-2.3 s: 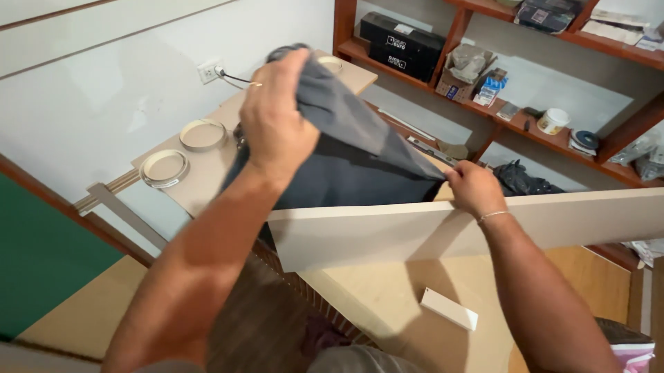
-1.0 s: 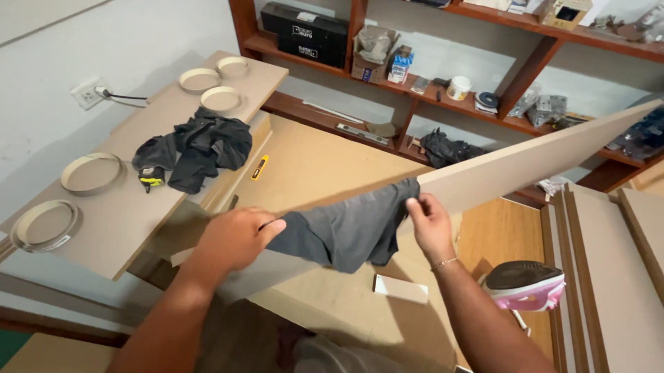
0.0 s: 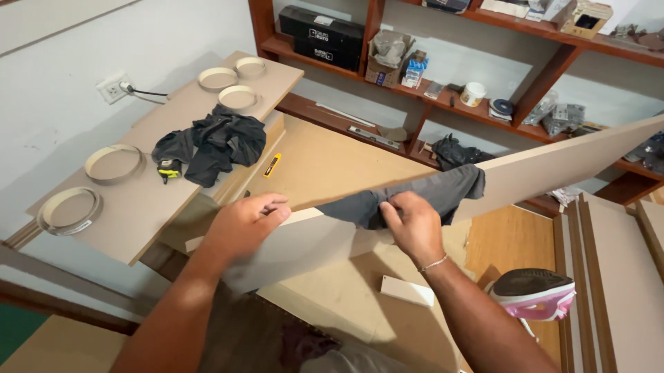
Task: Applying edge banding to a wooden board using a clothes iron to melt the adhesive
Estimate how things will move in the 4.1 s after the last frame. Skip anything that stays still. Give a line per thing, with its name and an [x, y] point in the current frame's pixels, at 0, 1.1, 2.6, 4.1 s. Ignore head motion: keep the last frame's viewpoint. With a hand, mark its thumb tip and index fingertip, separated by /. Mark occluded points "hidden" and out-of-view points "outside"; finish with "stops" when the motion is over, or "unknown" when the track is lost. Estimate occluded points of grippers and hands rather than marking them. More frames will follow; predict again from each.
dark grey pressing cloth: [415, 199] [364, 220] [351, 243] [331, 236]
long beige board with rounded corner: [456, 202] [460, 195] [415, 215] [418, 213]
left hand: [286, 214]/[288, 202] [289, 314]/[287, 295] [225, 255]/[228, 246] [210, 250]/[206, 242]
right hand: [383, 204]/[390, 206] [388, 178]/[395, 188] [422, 183]/[425, 185] [427, 195]/[429, 166]

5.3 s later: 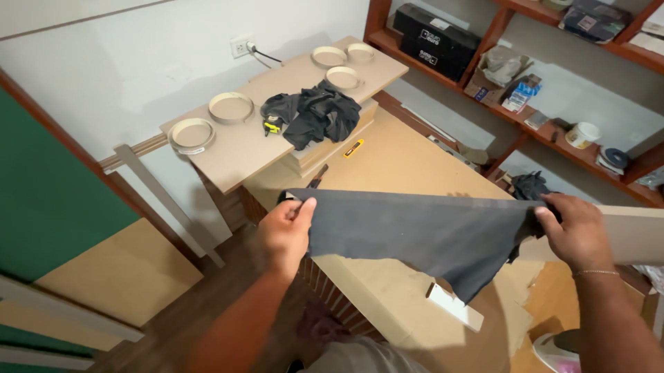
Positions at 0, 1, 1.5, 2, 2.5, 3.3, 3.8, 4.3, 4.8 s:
dark grey pressing cloth: [420, 233] [425, 232] [408, 222] [392, 221] [414, 220] [384, 222] stops
pink and white clothes iron: [558, 352] [558, 352] [558, 352] [598, 359] [564, 275] [434, 195] [456, 196] [414, 190] [404, 191]
long beige board with rounded corner: [498, 228] [520, 228] [563, 234] [545, 234] [560, 221] [498, 224] [491, 224] [472, 225] [498, 221]
left hand: [311, 203]/[311, 223] [337, 202]/[328, 196] [301, 204]/[299, 192] [298, 198]/[294, 191] [309, 200]/[305, 191] [304, 200]/[303, 188] [304, 199]/[302, 187] [299, 200]/[301, 187] [295, 198]/[300, 187]
right hand: [539, 208]/[542, 195] [538, 213]/[545, 196] outside [607, 369]/[606, 368] [581, 280]/[593, 265] [424, 174]/[456, 172] [450, 172]/[479, 172] [405, 164]/[437, 166] [392, 162]/[427, 167]

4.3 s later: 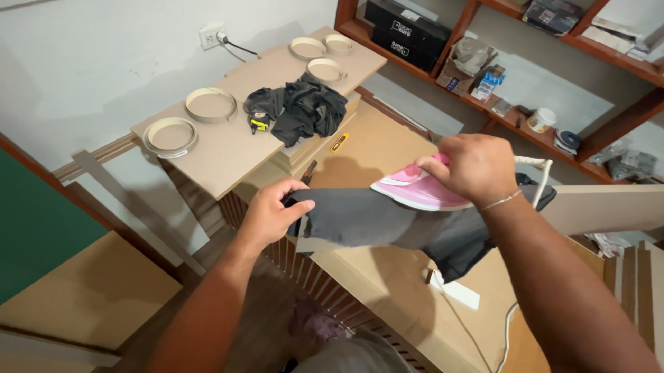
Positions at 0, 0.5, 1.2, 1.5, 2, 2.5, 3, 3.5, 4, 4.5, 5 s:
dark grey pressing cloth: [399, 223] [399, 219] [399, 220] [404, 223] [405, 224] [456, 209] stops
pink and white clothes iron: [423, 186] [414, 188] [409, 188] [384, 189] [364, 191] [344, 191] [325, 190] [320, 187] [319, 186] [325, 186] [325, 187]
long beige board with rounded corner: [488, 218] [516, 213] [518, 212] [509, 212] [496, 213] [493, 213] [488, 213] [501, 214] [519, 208] [525, 208] [526, 208]
left hand: [310, 205]/[309, 191] [307, 203]/[312, 192] [308, 205]/[311, 197] [309, 202]/[307, 192] [306, 204]/[302, 186] [308, 212]/[307, 212] [319, 214]/[300, 226] [316, 211]/[296, 226] [312, 212]/[303, 212] [309, 211]/[303, 206] [311, 213]/[303, 214]
right hand: [419, 162]/[448, 162] [407, 161]/[439, 164] [403, 162]/[435, 164] [376, 162]/[409, 162] [352, 163]/[387, 162] [333, 164]/[369, 162] [311, 161]/[346, 157] [303, 159]/[339, 157] stops

